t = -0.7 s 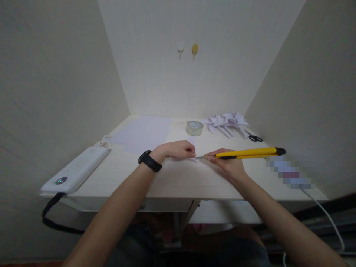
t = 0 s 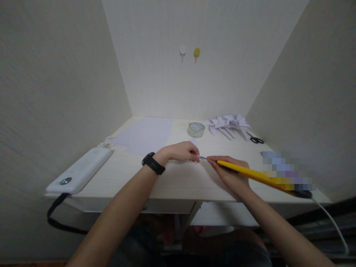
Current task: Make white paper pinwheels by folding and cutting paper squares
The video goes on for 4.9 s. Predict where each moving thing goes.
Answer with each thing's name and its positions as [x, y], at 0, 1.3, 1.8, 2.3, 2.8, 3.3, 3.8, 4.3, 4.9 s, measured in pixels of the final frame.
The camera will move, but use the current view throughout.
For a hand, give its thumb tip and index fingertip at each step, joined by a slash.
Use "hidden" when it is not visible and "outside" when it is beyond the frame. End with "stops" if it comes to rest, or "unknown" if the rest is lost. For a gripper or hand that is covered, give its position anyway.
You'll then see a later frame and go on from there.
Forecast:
yellow utility knife: [250, 174] [256, 175] [259, 164] [256, 145] [255, 146] stops
thin rolled white paper stick: [199, 159] [200, 162] [200, 158] [199, 155] [185, 141] [180, 140] [175, 140] stops
white paper square with diagonal fold: [193, 142] [193, 142] [193, 142] [193, 142] [193, 142] [193, 142] [209, 171] [204, 171] [199, 173]
left hand: [197, 160]/[198, 164] [196, 163]/[197, 167] [197, 160]/[198, 163] [195, 157]/[200, 157] [182, 143]/[183, 143] [189, 138]/[186, 140] [207, 169]/[204, 166] [215, 186]/[195, 160] [213, 188]/[189, 160]
right hand: [211, 160]/[209, 161] [215, 167]/[210, 167] [213, 158]/[214, 157] [226, 145]/[231, 143] [228, 146]/[231, 143] stops

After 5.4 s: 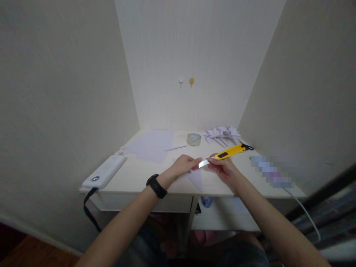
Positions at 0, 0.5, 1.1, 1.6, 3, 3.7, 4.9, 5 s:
yellow utility knife: [225, 154] [214, 166] [227, 159] [222, 155] hidden hidden hidden hidden
thin rolled white paper stick: [176, 148] [176, 148] [176, 148] [176, 148] hidden [180, 150] [184, 151] [185, 151]
white paper square with diagonal fold: [194, 177] [194, 177] [192, 171] [193, 170] [190, 148] [198, 140] [192, 144] [192, 143]
right hand: [209, 160]/[212, 157] [232, 164]/[229, 160] [225, 163]/[228, 164] [221, 157]/[227, 159] [199, 157]/[197, 148] [207, 151]/[207, 145] [203, 153]/[204, 144] [205, 151]/[207, 143]

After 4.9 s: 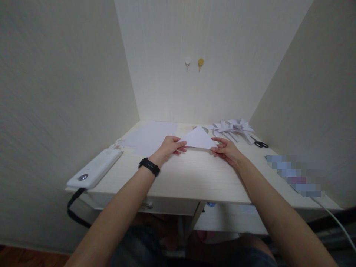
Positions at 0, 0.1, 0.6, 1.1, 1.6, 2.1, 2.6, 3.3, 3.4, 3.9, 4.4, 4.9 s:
white paper square with diagonal fold: [198, 139] [198, 137] [199, 132] [196, 134] [201, 133] [211, 131] [196, 143] [197, 138] [198, 136] [199, 140] [196, 144] [194, 150]
left hand: [187, 142]/[185, 145] [187, 142]/[185, 143] [188, 142]/[186, 141] [186, 142]/[184, 141] [192, 144]/[191, 142] [187, 138]/[186, 138] [192, 139]/[194, 143] [190, 144]/[194, 143] [192, 144]/[194, 143] [193, 143]/[194, 142] [183, 136]/[180, 132] [180, 140]/[183, 135]
right hand: [212, 150]/[212, 139] [214, 147]/[216, 137] [208, 145]/[209, 142] [214, 146]/[216, 145] [203, 142]/[203, 144] [213, 138]/[215, 142] [203, 146]/[206, 150] [191, 142]/[198, 140] [193, 143]/[200, 142] [205, 136]/[202, 146] [208, 146]/[210, 144] [215, 151]/[211, 146]

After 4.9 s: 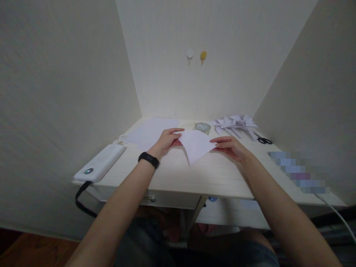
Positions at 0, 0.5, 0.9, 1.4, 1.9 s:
white paper square with diagonal fold: [196, 145] [199, 142] [204, 137] [208, 130] [210, 125]
left hand: [182, 136]/[185, 130] [183, 135]/[184, 132] [188, 136]/[189, 134] [187, 132]/[188, 133] [188, 130]/[187, 133]
right hand: [217, 147]/[213, 141] [217, 145]/[216, 138] [221, 136]/[222, 135] [226, 132]/[227, 133] [228, 134]/[229, 134]

